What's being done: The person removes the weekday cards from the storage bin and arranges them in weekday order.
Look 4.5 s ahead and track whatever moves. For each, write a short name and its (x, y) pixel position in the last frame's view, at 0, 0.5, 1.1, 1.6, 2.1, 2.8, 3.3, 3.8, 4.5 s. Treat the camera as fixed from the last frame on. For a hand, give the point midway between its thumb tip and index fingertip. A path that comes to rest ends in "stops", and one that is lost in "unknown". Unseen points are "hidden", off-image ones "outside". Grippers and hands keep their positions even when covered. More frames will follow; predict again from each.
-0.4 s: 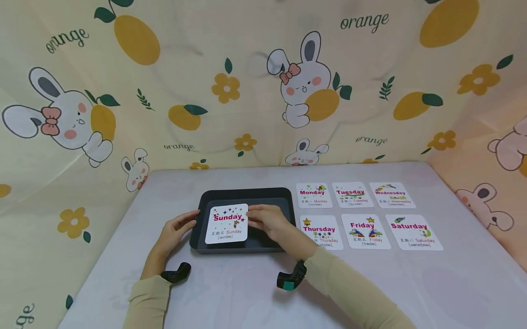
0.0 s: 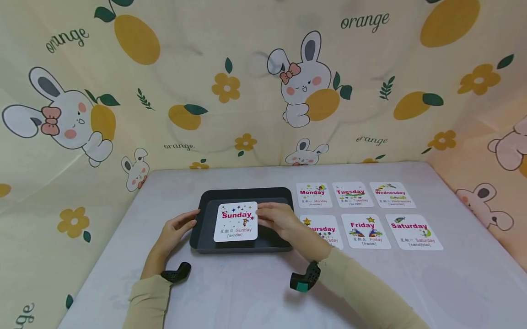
white Sunday flashcard: (236, 222) (246, 227) (258, 230) (271, 236) (285, 239) (299, 245) (311, 254) (321, 267) (329, 277)
right hand: (260, 209) (271, 212) (282, 216) (294, 222) (308, 225) (321, 231) (332, 240) (341, 253) (349, 263)

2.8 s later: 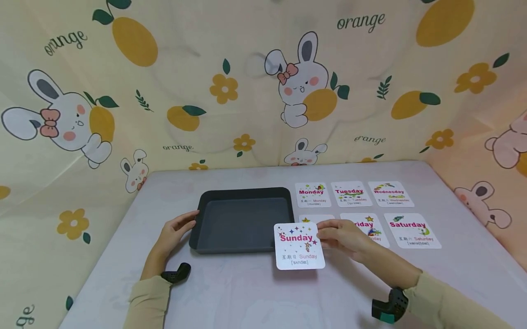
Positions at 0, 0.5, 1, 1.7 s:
white Sunday flashcard: (298, 245) (310, 254) (320, 267) (328, 276)
right hand: (320, 231) (330, 239) (340, 252) (347, 262)

